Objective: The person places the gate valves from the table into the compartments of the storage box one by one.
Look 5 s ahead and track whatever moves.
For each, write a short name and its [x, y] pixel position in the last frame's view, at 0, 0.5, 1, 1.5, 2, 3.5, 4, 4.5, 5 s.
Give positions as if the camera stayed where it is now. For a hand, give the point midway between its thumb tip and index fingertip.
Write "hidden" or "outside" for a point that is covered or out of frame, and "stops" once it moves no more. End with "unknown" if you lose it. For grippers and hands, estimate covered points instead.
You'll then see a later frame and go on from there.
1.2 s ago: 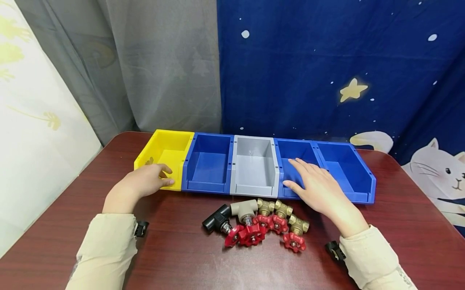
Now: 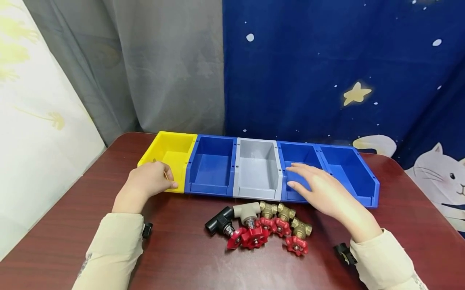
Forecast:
brass gate valve with red handwheel: [299, 238] [299, 238] [299, 238] [299, 238] [298, 237] [318, 225] [338, 199] [351, 181] [353, 173]
right hand: [284, 176] [281, 200] [291, 222] [291, 236] [287, 237] [307, 222] [329, 197] [342, 178] [344, 172]

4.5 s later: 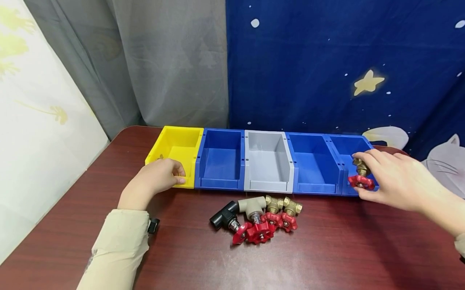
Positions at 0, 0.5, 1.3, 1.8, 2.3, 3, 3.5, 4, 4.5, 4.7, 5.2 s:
brass gate valve with red handwheel: [362, 176] [364, 168] [353, 167] [350, 171] stops
right hand: [352, 173] [353, 167] [343, 167] [339, 170] [340, 168] [344, 169] [353, 174] [348, 174] [329, 183] [321, 191] [303, 208]

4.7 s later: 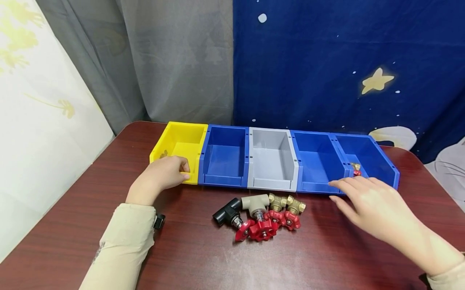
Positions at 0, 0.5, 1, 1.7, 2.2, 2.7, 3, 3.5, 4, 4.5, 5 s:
brass gate valve with red handwheel: [293, 213] [293, 213] [293, 213] [293, 213] [292, 215] [295, 215] [298, 215] [307, 215] [320, 196] [324, 178] [319, 164]
right hand: [326, 191] [307, 207] [292, 215] [281, 213] [281, 212] [285, 212] [287, 213] [296, 213] [310, 193] [314, 176] [311, 163]

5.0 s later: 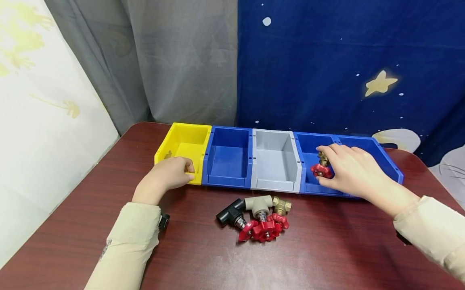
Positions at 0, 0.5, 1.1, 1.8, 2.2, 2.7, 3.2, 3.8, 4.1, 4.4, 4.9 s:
brass gate valve with red handwheel: [323, 165] [320, 159] [311, 161] [309, 165] stops
right hand: [314, 164] [312, 159] [304, 162] [302, 165] [303, 166] [302, 165] [307, 165] [306, 173] [301, 178] [295, 187] [286, 199]

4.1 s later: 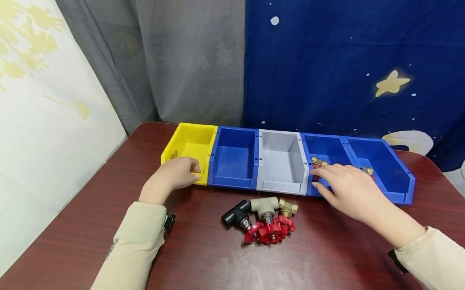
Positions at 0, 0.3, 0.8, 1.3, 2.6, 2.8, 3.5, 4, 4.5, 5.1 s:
brass gate valve with red handwheel: [286, 215] [286, 215] [286, 215] [286, 215] [285, 217] [287, 217] [290, 217] [293, 215] [298, 209] [297, 191]
right hand: [308, 180] [302, 189] [293, 202] [286, 213] [278, 217] [279, 216] [281, 215] [285, 212] [290, 207] [290, 189]

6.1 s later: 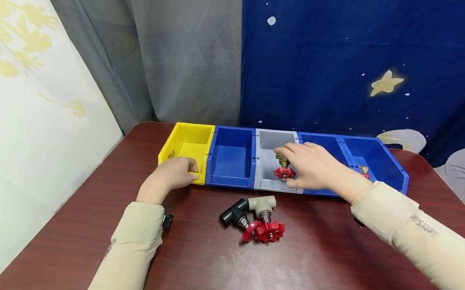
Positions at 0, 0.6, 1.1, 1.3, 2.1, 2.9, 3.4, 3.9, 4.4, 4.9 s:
brass gate valve with red handwheel: [284, 166] [277, 162] [270, 163] stops
right hand: [278, 166] [271, 161] [265, 162] [264, 164] [264, 164] [273, 165] [293, 167] [321, 162] [342, 163] [360, 164]

